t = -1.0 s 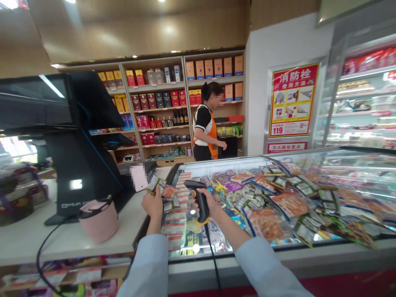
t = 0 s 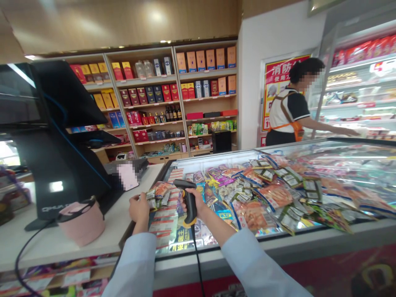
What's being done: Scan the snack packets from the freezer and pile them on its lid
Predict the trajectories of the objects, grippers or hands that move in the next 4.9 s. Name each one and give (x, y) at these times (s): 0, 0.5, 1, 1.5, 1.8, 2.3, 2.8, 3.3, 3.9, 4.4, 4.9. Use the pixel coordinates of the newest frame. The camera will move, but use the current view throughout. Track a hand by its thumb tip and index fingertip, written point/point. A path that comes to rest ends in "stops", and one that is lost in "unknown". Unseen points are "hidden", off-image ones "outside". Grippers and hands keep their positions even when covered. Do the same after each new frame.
black and yellow barcode scanner: (189, 200) (188, 200) (190, 200) (236, 176) (277, 173) (288, 187) (286, 188) (286, 188) (268, 174) (254, 179) (257, 180)
green and silver snack packet: (150, 199) (152, 198) (153, 199) (147, 208) stops
green and silver snack packet: hidden hidden hidden hidden (240, 190) (240, 190) (238, 191) (229, 183) (217, 172) (208, 168) (206, 168)
left hand: (142, 193)/(139, 197) (147, 193)/(139, 193) (145, 195)/(138, 193) (163, 175)/(158, 168) (224, 175)/(222, 165) (234, 195)/(227, 184) (230, 203)/(230, 185) (229, 194)/(227, 174) (217, 178)/(212, 165) (211, 174)/(203, 165) (209, 174)/(201, 166)
right hand: (187, 187)/(182, 197) (187, 188)/(182, 197) (188, 187)/(183, 196) (234, 165)/(227, 169) (277, 165)/(269, 168) (289, 180)/(280, 180) (287, 180)/(278, 180) (286, 180)/(277, 181) (265, 167)/(260, 171) (249, 173)/(247, 180) (251, 174)/(249, 181)

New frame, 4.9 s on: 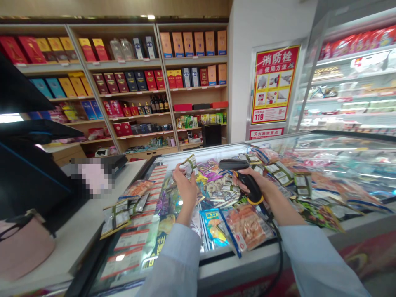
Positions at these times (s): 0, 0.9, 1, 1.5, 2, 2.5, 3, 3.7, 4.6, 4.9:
black and yellow barcode scanner: (246, 178) (248, 178) (248, 178) (245, 179) (246, 178) (266, 165) (282, 164) (168, 187) (165, 204) (168, 199)
green and silver snack packet: (187, 166) (188, 166) (188, 166) (194, 167) (194, 167) (191, 170) (151, 157) (117, 194) (120, 198) (120, 198)
left hand: (192, 173)/(182, 163) (193, 172)/(182, 163) (193, 173)/(183, 163) (198, 174)/(186, 163) (198, 174)/(187, 164) (196, 175)/(186, 166) (161, 164)/(139, 156) (121, 191)/(106, 186) (127, 200)/(113, 197) (128, 197)/(110, 194)
right hand: (240, 171)/(237, 180) (241, 171)/(239, 180) (242, 171)/(238, 177) (239, 174)/(234, 175) (239, 174)/(234, 174) (262, 161)/(252, 164) (279, 154)/(261, 157) (164, 178)/(159, 183) (156, 200)/(161, 198) (159, 191)/(161, 188)

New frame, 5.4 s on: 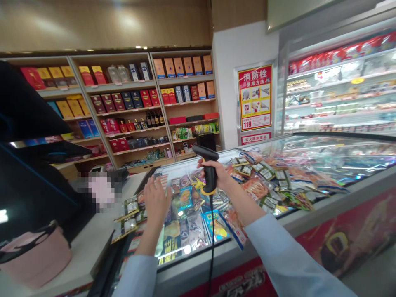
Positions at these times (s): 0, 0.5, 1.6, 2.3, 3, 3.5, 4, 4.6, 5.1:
black and yellow barcode scanner: (209, 169) (249, 170) (249, 172) (235, 166) (232, 171) (232, 173) (233, 172) (247, 155) (195, 163)
blue-edged orange snack packet: hidden hidden hidden (205, 180) (196, 173) (195, 173) (196, 173) (185, 170) (120, 199)
left hand: (168, 187)/(161, 177) (214, 185)/(210, 178) (212, 183)/(212, 176) (204, 177)/(195, 181) (200, 173)/(196, 181) (199, 174)/(196, 181) (200, 175)/(196, 182) (186, 169)/(178, 172) (117, 199)/(100, 205)
right hand: (203, 164)/(200, 162) (243, 162)/(242, 168) (245, 165)/(243, 170) (230, 159)/(230, 163) (226, 165)/(225, 170) (225, 166)/(225, 171) (225, 165)/(226, 170) (244, 145)/(241, 149) (191, 155)/(189, 159)

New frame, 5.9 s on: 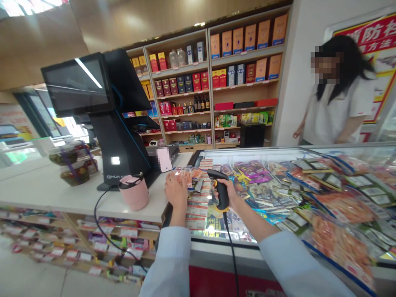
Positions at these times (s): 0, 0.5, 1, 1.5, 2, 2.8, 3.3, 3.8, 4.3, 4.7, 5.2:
black and yellow barcode scanner: (221, 190) (222, 189) (273, 166) outside outside (358, 220) (322, 174) (329, 177) (327, 178) (345, 173) (283, 161)
blue-edged orange snack packet: (181, 179) (183, 178) (189, 176) stops
blue-edged orange snack packet: (340, 245) (340, 245) (340, 245) (340, 245) (344, 238) (281, 169) (255, 160) (258, 161) (256, 161) (259, 159) (202, 150)
left hand: (181, 177)/(172, 172) (181, 176)/(167, 171) (207, 160)/(190, 148) (281, 204)/(265, 183) (341, 255)/(318, 240) (276, 178)/(267, 170) (252, 168)/(243, 163) (255, 169)/(245, 165) (254, 170)/(245, 165) (258, 168)/(252, 163) (203, 158)/(187, 153)
right hand: (218, 179)/(216, 184) (218, 178)/(216, 183) (273, 152)/(269, 157) outside (392, 227)/(382, 232) (354, 203)/(338, 205) (313, 164)/(309, 169) (318, 167)/(311, 172) (317, 169)/(312, 173) (330, 162)/(324, 168) (275, 151)/(269, 156)

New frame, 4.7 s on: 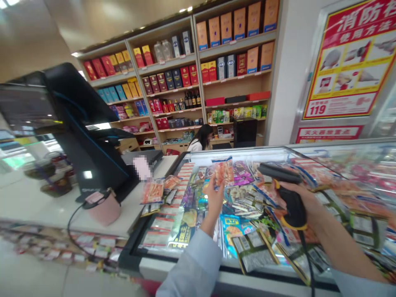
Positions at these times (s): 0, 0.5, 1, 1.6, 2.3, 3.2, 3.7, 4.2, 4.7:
black and yellow barcode scanner: (290, 196) (222, 189) (194, 195) (193, 199) (192, 200) (195, 199) (197, 189) (272, 205) (331, 234)
blue-edged orange snack packet: (222, 172) (156, 171) (158, 177) (158, 178) (159, 180) (161, 180) stops
left hand: (222, 180)/(219, 174) (160, 178)/(146, 171) (154, 180)/(148, 176) (151, 181)/(149, 181) (150, 181)/(150, 182) (153, 183)/(153, 184) (152, 179)/(143, 175) (221, 182)/(214, 169) (254, 188)/(252, 175)
right hand: (278, 183)/(274, 187) (214, 178)/(213, 181) (190, 185)/(190, 189) (188, 188)/(188, 193) (188, 189)/(187, 194) (191, 188)/(189, 194) (196, 179)/(194, 183) (268, 190)/(264, 192) (325, 216)/(315, 216)

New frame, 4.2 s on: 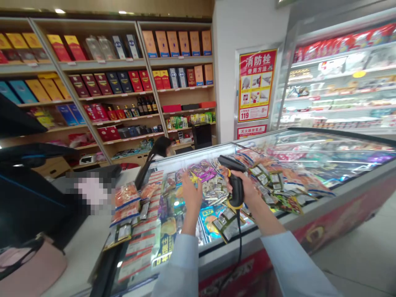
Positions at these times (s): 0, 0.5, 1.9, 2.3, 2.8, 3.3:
black and yellow barcode scanner: (235, 181) (266, 190) (242, 179) stops
left hand: (196, 178)/(188, 169) (221, 177)/(217, 168) (204, 174)/(185, 168) (207, 174)/(196, 166) stops
right hand: (231, 172)/(229, 175) (261, 180)/(257, 183) (239, 171)/(235, 175) stops

